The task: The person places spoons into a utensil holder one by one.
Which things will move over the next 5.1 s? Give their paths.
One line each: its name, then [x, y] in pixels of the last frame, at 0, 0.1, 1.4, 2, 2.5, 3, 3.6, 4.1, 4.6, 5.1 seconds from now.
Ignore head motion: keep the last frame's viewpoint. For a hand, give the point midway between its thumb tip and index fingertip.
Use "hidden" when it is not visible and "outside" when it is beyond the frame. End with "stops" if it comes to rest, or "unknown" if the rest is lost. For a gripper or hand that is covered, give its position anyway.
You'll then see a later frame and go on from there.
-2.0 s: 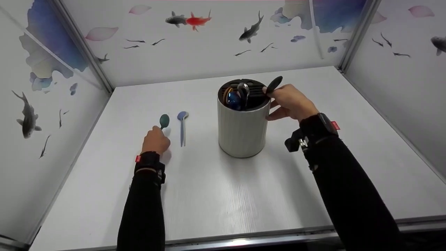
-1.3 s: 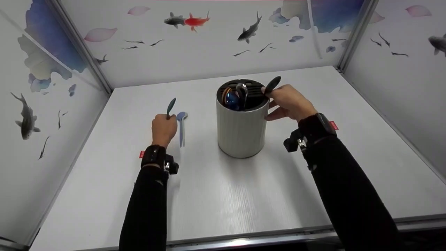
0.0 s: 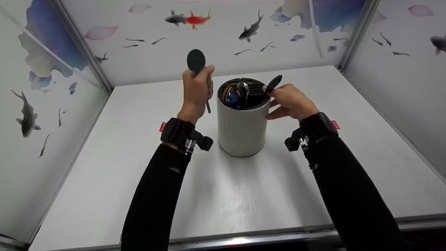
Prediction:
dark green spoon: [201, 78] [203, 75] [218, 73] [221, 85] [224, 95] stops
left hand: [211, 78] [214, 75] [231, 76] [229, 57] [218, 58] [195, 81] [183, 116] [185, 132] stops

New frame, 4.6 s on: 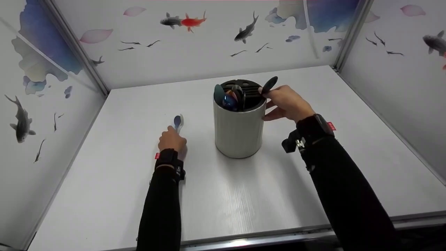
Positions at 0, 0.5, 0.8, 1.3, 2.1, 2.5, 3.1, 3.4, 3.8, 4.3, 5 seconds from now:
blue plastic spoon: [176, 128] [176, 129] [177, 128] [183, 129] [188, 113] [185, 104] [192, 78] [197, 69] [204, 56] [219, 64] [220, 99]
beige spoon: [180, 126] [180, 125] [178, 125] [187, 127] [172, 121] stops
left hand: [182, 137] [181, 136] [183, 135] [186, 134] [192, 121] [192, 110] [203, 90] [208, 80] [218, 67] [228, 69] [225, 48]

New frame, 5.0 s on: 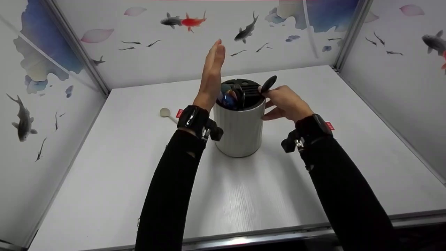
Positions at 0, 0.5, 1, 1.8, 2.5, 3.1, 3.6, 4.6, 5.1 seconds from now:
beige spoon: [174, 121] [174, 121] [174, 121] [174, 121] [176, 122] [177, 130] [182, 120] [190, 91] [204, 65]
left hand: [225, 48] [213, 56] [197, 82] [192, 124] [181, 133] [182, 140] [189, 130] [200, 87] [211, 62]

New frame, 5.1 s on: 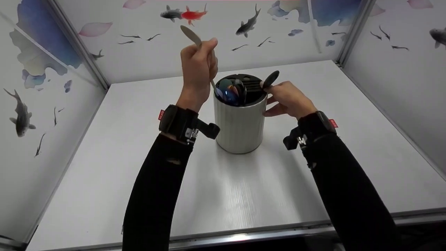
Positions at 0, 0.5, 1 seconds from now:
beige spoon: [205, 58] [214, 62] [223, 62]
left hand: [212, 56] [223, 54] [238, 61]

